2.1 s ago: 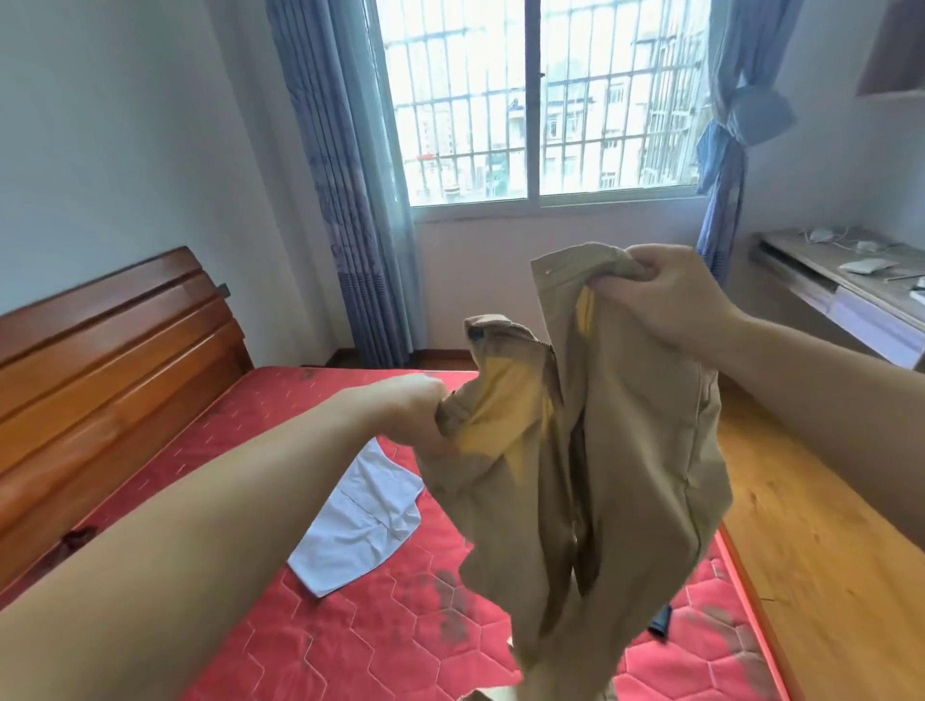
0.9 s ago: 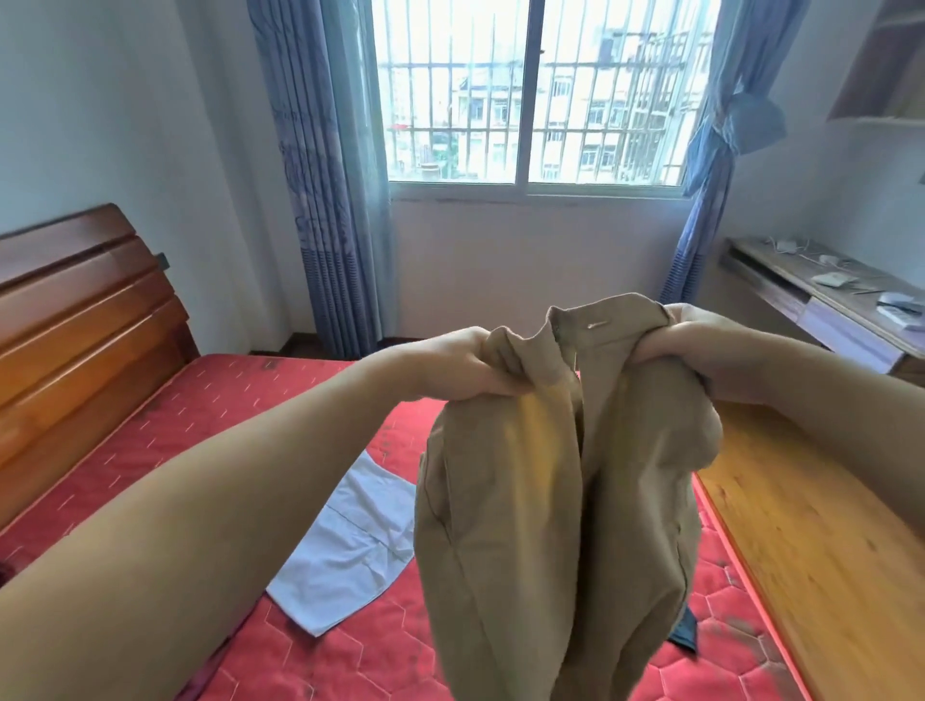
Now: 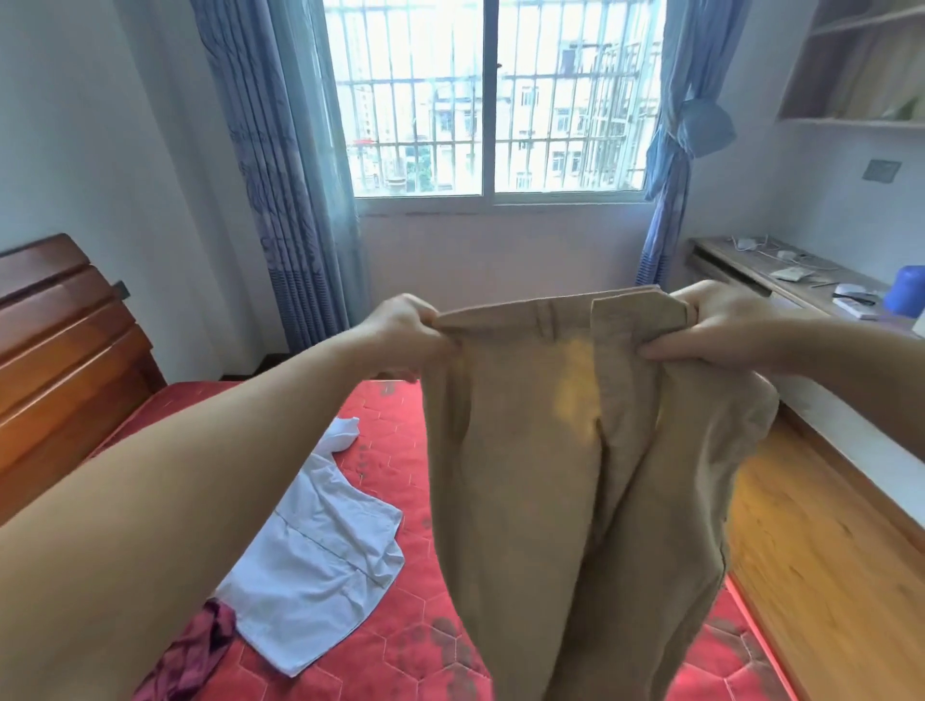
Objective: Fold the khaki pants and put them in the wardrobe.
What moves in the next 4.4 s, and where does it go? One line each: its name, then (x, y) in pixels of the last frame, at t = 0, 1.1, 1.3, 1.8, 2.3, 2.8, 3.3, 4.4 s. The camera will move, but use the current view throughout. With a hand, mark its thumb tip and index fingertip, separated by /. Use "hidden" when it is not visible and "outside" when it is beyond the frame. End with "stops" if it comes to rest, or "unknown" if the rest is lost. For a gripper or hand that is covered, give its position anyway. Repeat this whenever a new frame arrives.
khaki pants: (585, 491) (521, 469) (483, 463) (476, 483) (509, 538) (553, 517) (541, 477) (605, 556)
left hand: (453, 345)/(448, 354) (476, 284)/(476, 277) (466, 273)/(477, 260) (464, 288)/(475, 272) (410, 410)/(421, 400) (447, 384)/(412, 380) (473, 339)/(466, 359) (606, 308)/(584, 333)
right hand: (637, 353)/(638, 350) (578, 452)/(566, 426) (649, 543)/(623, 513) (570, 610)/(545, 591) (662, 462)/(638, 461) (721, 368)/(709, 373) (667, 367)/(684, 358) (573, 363)/(589, 399)

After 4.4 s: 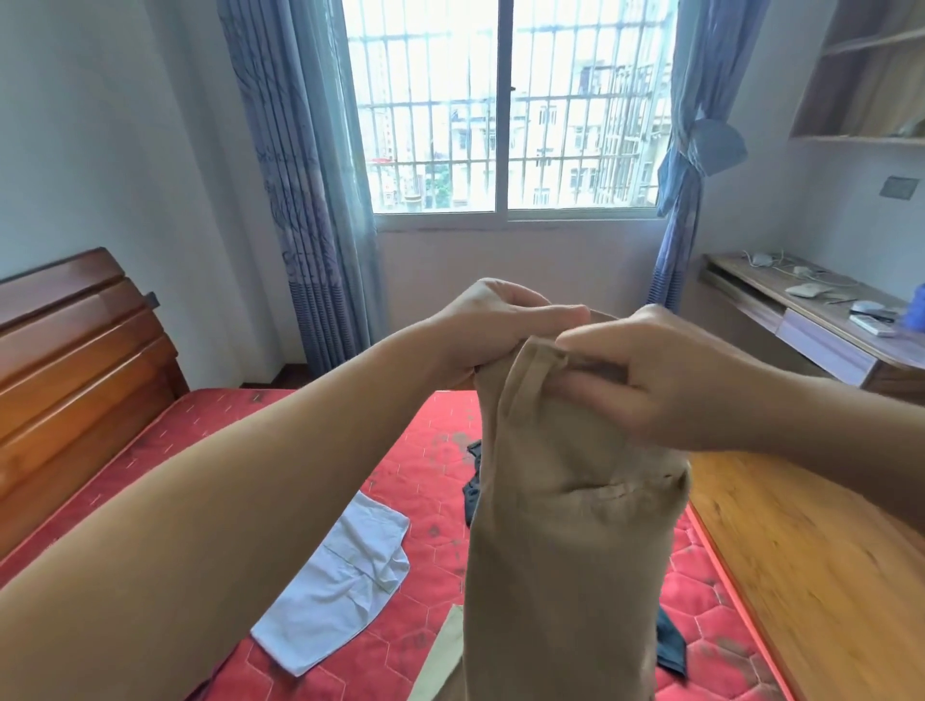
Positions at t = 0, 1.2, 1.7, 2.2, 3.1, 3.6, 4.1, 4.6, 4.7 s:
khaki pants: (571, 542) (638, 512) (596, 491) (586, 501) (612, 328) (617, 387) (607, 492) (598, 508) (597, 501)
left hand: (583, 318)/(560, 341) (618, 250)/(607, 207) (571, 322)/(569, 298) (538, 341)/(531, 325) (505, 79)/(532, 116) (564, 278)/(562, 271) (560, 351)/(563, 348) (518, 321)/(535, 343) (486, 313)/(534, 353)
right hand: (541, 365)/(557, 398) (617, 303)/(642, 325) (663, 356)/(678, 361) (658, 395)/(710, 380) (696, 41)/(698, 53) (700, 269)/(621, 308) (683, 392)/(630, 408) (665, 356)/(648, 359) (681, 307)/(649, 323)

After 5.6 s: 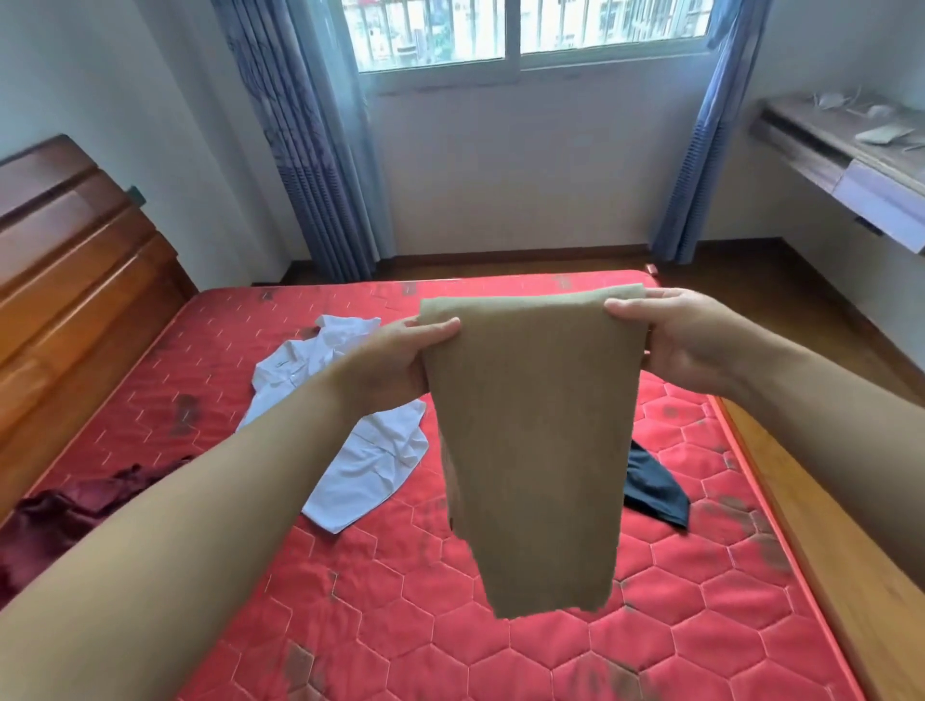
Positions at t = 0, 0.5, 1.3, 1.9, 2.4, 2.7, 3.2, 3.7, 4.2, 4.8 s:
khaki pants: (538, 441) (519, 396) (509, 390) (481, 312) (495, 585) (497, 592) (515, 663) (513, 677) (515, 633) (517, 615)
left hand: (462, 330)/(481, 332) (454, 339)/(464, 319) (448, 317)/(445, 297) (418, 311)/(423, 296) outside outside outside outside (468, 528)/(448, 525) (494, 528)/(490, 538)
right hand: (604, 306)/(589, 297) (593, 333)/(588, 308) (560, 311)/(560, 300) (531, 310)/(532, 301) outside (538, 684)/(538, 690) outside outside (517, 530)/(536, 524) (537, 530)/(538, 533)

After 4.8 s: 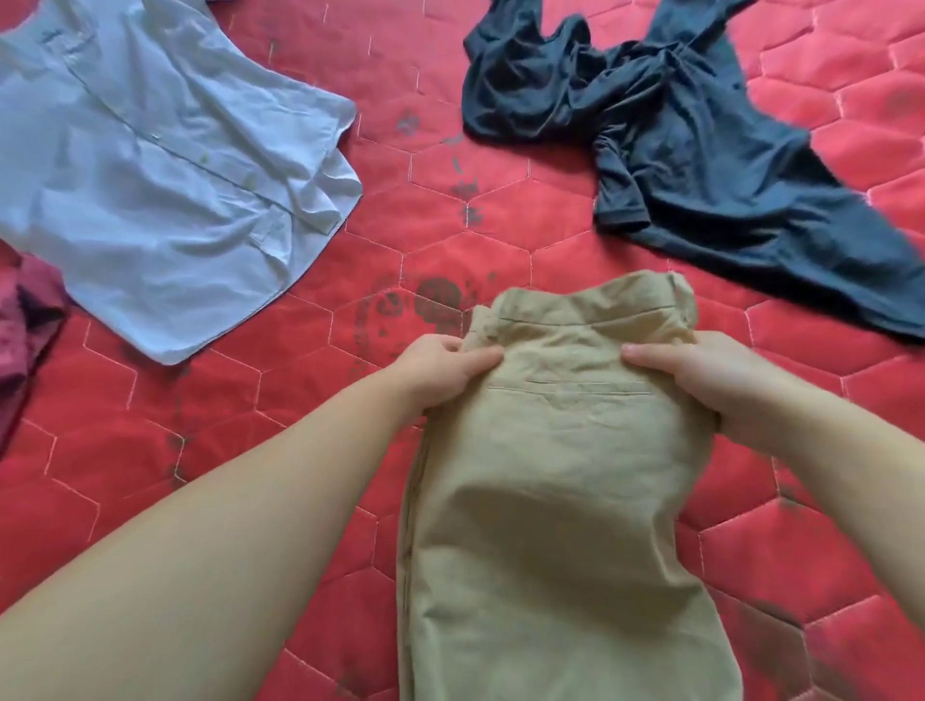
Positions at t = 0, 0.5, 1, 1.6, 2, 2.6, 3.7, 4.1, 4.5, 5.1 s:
khaki pants: (556, 535) (549, 493) (529, 485) (520, 489) (514, 483) (526, 521) (519, 510) (508, 394) (492, 362) (494, 341)
left hand: (504, 354)/(495, 373) (489, 330)/(497, 336) (439, 283)/(425, 289) (432, 279)/(418, 286) (424, 302)/(401, 301) (448, 528)/(429, 518) (346, 544)/(407, 516) (422, 336)/(428, 355) (408, 294)/(399, 332) (425, 323)/(423, 352)
right hand: (612, 358)/(613, 365) (594, 299)/(578, 290) (565, 435)/(600, 453) (630, 547)/(586, 577) (616, 589)/(656, 554) (636, 632)/outside (689, 601)/(631, 525) (547, 334)/(546, 325) (533, 276)/(536, 286) (551, 227)/(562, 272)

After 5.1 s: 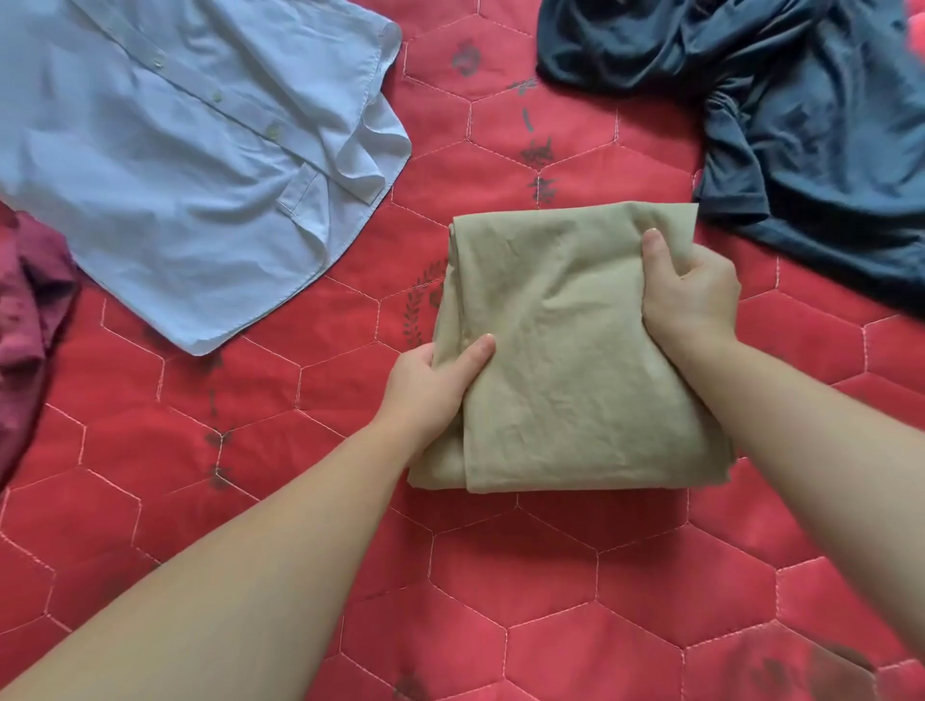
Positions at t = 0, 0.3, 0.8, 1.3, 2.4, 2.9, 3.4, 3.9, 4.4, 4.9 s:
khaki pants: (571, 354) (578, 350) (577, 343) (567, 340) (617, 405) (629, 415) (610, 404) (623, 417) (621, 380) hidden
left hand: (493, 331)/(484, 357) (489, 328)/(484, 356) (537, 395)/(525, 307) (509, 461)/(541, 357) (543, 308)/(522, 319) (531, 340)/(515, 357) (552, 327)/(518, 271) (586, 399)/(551, 328) (581, 364)/(513, 368) unknown
right hand: (652, 220)/(661, 279) (630, 235)/(699, 189) (568, 476)/(578, 372) (644, 454)/(611, 377) (727, 407)/(683, 425) (632, 407)/(636, 354) (608, 400)/(619, 347) (709, 435)/(726, 464) (637, 355)/(637, 362) unknown

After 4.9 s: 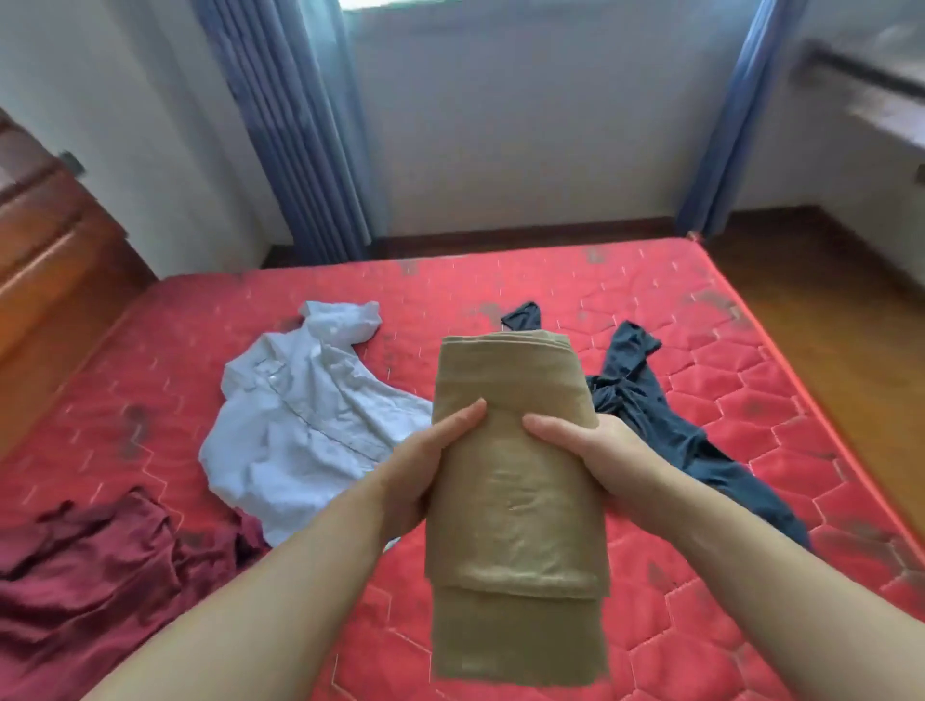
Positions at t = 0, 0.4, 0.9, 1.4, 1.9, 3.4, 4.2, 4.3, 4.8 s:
khaki pants: (516, 499) (439, 311) hidden hidden hidden hidden hidden hidden hidden
left hand: (493, 414)/(508, 429) (329, 140)/(402, 254) unknown
right hand: (524, 427)/(521, 427) (493, 288)/(530, 324) unknown

